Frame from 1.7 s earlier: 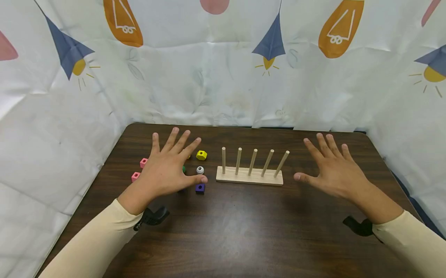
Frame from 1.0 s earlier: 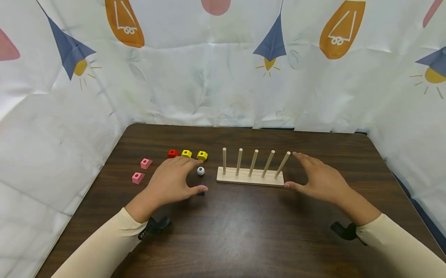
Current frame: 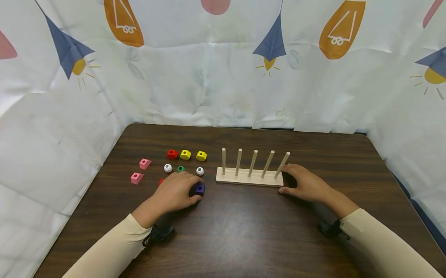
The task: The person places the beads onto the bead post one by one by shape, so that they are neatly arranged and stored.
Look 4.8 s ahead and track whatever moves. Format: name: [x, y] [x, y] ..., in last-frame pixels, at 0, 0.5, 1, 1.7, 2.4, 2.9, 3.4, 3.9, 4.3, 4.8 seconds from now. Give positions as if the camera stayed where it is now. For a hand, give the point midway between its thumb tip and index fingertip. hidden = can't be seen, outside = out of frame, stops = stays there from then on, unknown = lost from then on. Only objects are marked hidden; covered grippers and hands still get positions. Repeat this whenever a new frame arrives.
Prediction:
purple cube bead: [200, 189] [201, 188] [203, 175] [210, 158] [216, 149] [222, 145] [233, 145] [243, 146] [251, 146] [261, 147]
left hand: [193, 192] [192, 190] [196, 177] [202, 160] [209, 150] [213, 147] [225, 147] [236, 148] [244, 149] [253, 149]

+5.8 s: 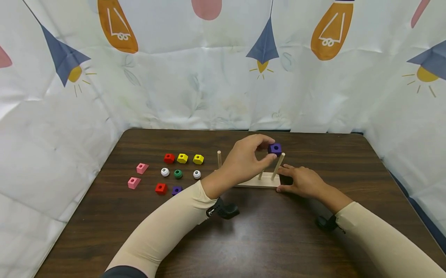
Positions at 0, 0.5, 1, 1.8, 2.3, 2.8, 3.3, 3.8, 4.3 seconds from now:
purple cube bead: [275, 149] [282, 149] [283, 149] [281, 159] [277, 168] [275, 175] stops
left hand: [269, 151] [276, 150] [279, 149] [274, 157] [270, 169] [267, 176] [266, 174] [260, 173] [230, 188]

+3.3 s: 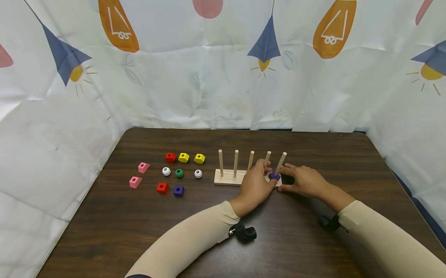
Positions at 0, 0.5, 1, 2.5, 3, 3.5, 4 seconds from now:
purple cube bead: [178, 191] [178, 191] [178, 191] [178, 191] [185, 179] [200, 168] [217, 161]
left hand: [267, 174] [261, 172] [232, 188] [171, 193] [179, 181] [192, 171] [211, 165]

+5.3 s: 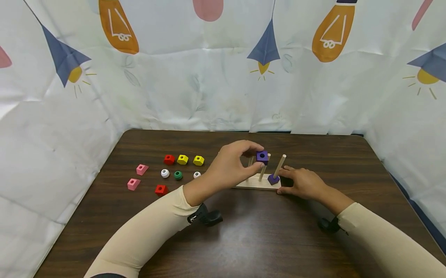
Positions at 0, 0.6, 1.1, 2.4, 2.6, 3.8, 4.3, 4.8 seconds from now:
purple cube bead: [262, 158] [279, 154] [285, 152] [279, 170] [277, 173] stops
left hand: [257, 159] [275, 155] [281, 152] [272, 169] [271, 172] [246, 191] [207, 193] [166, 192]

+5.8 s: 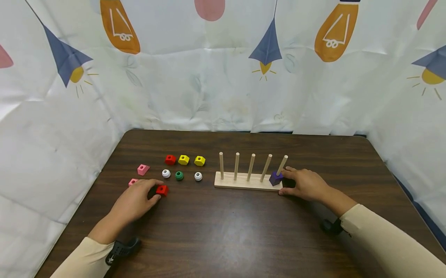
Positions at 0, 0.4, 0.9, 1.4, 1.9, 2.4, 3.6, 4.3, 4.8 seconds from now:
red cube bead: [162, 190] [168, 186] [191, 176] [214, 167] [232, 160] [249, 155] [281, 148] [292, 154] [289, 153]
left hand: [152, 192] [159, 189] [181, 179] [205, 171] [223, 164] [241, 158] [274, 151] [285, 155] [283, 155]

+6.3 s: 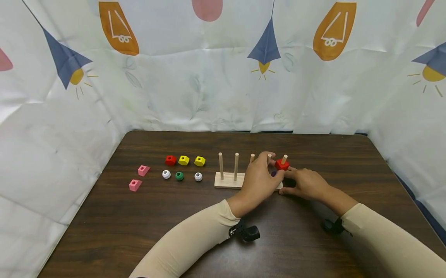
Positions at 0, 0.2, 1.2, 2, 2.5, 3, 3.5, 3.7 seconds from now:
white round bead: [198, 177] [198, 177] [198, 177] [198, 177] [198, 177] [198, 177] [198, 167] [199, 160]
left hand: [274, 164] [273, 171] [263, 179] [219, 189] [193, 177] [191, 178] [191, 169] [192, 161]

